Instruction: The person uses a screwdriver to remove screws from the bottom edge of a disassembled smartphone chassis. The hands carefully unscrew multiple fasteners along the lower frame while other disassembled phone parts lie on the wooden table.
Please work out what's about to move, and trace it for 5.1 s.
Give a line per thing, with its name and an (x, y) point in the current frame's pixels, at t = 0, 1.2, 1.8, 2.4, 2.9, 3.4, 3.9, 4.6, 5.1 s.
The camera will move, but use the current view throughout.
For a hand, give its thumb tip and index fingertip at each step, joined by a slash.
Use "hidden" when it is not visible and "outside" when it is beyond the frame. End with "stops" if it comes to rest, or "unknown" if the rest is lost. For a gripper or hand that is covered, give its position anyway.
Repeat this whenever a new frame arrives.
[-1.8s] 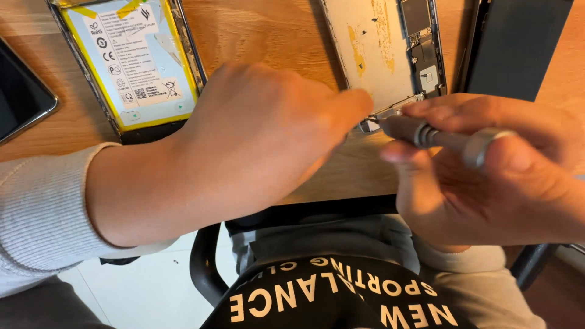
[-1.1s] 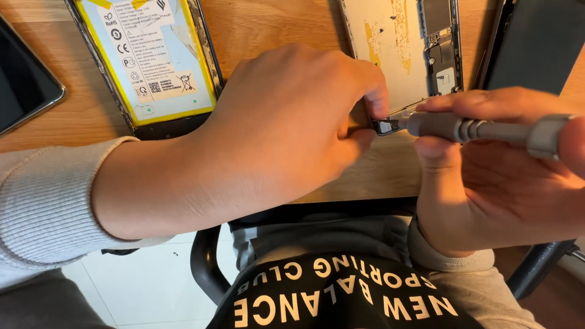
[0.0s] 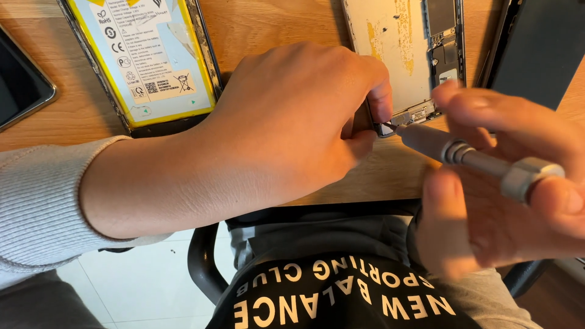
silver precision screwdriver: (462, 154) (475, 170) (476, 163) (519, 90) (430, 201) (419, 194) (405, 192) (398, 185) (401, 188)
right hand: (464, 160)/(566, 196) (450, 144)/(482, 155) (462, 144)/(578, 192) (510, 99)/(524, 92) (433, 207)/(438, 230) (426, 207)/(418, 219) (402, 207)/(402, 215) (392, 205)/(395, 218) (396, 210)/(399, 223)

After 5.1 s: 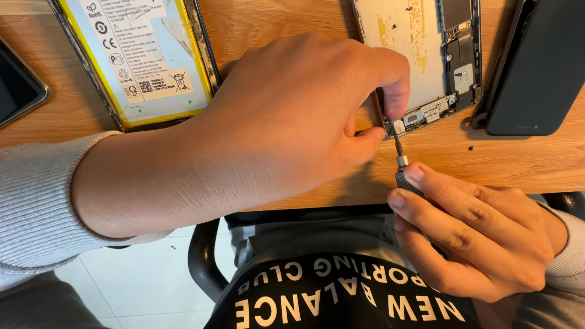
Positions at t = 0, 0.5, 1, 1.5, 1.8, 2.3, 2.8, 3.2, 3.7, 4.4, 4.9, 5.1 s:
silver precision screwdriver: (413, 194) (411, 192) (400, 185) (394, 183) (408, 185) (548, 172) (551, 118) (501, 116) (477, 137) (464, 158) (464, 157) (463, 163)
left hand: (373, 128)/(383, 122) (372, 129)/(382, 124) (370, 129)/(380, 124) (366, 125)/(381, 127) (371, 127)/(382, 123) (359, 325)/outside (351, 304)/outside (410, 201)/(383, 216) (387, 113)/(329, 150) (379, 109)/(317, 165) (350, 111)/(315, 166) (352, 112)/(315, 166)
right hand: (409, 217)/(412, 231) (410, 217)/(413, 232) (389, 201)/(384, 205) (382, 207)/(375, 207) (409, 227)/(395, 211) (567, 174)/(547, 162) (511, 137)/(546, 132) (539, 120)/(505, 102) (549, 126)/(445, 135) (551, 178)/(435, 141) (531, 184)/(441, 142) (540, 205)/(435, 152)

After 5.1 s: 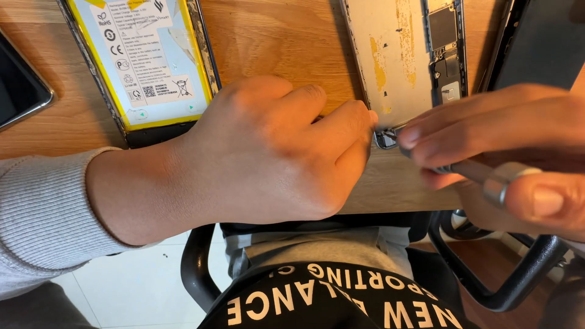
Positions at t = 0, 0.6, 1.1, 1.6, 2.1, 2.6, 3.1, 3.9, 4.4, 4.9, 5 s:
silver precision screwdriver: (452, 164) (467, 136) (457, 147) (445, 160) (472, 147) (474, 147) (471, 147) (475, 121) (435, 49) (434, 37) (435, 39)
left hand: (347, 114)/(310, 166) (364, 154)/(389, 142) (368, 183)/(389, 139) (376, 194)/(386, 146) (360, 185)/(389, 145) (360, 177)/(388, 142) (363, 185)/(381, 142) (372, 158)/(369, 151) (393, 144)/(330, 177) (381, 143)/(354, 140) (383, 141)/(349, 144)
right hand: (525, 202)/(426, 156) (439, 144)/(576, 121) (439, 163)/(459, 128) (515, 185)/(419, 143) (492, 138)/(438, 138) (440, 135)/(440, 139) (432, 149)/(438, 137) (466, 120)/(438, 111) (416, 73)/(404, 61) (419, 60)/(408, 50) (418, 62)/(408, 52)

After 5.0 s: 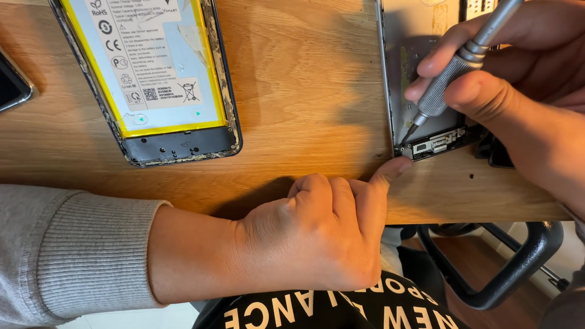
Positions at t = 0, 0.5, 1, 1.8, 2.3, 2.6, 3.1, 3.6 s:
silver precision screwdriver: (468, 57) (470, 56) (468, 55) (544, 185) (526, 180) (513, 197) (505, 205) (516, 179)
left hand: (400, 161)/(363, 161) (396, 164)/(374, 156) (393, 169)/(388, 150) (405, 196)/(415, 146) (394, 195)/(414, 151) (404, 201)/(414, 151) (382, 199)/(426, 165) (388, 202)/(423, 168)
right hand: (447, 81)/(434, 67) (452, 81)/(433, 68) (447, 79)/(433, 67) (510, 200)/(517, 179) (494, 195)/(497, 168) (524, 249)/(493, 182) (516, 260)/(505, 215) (555, 210)/(516, 156)

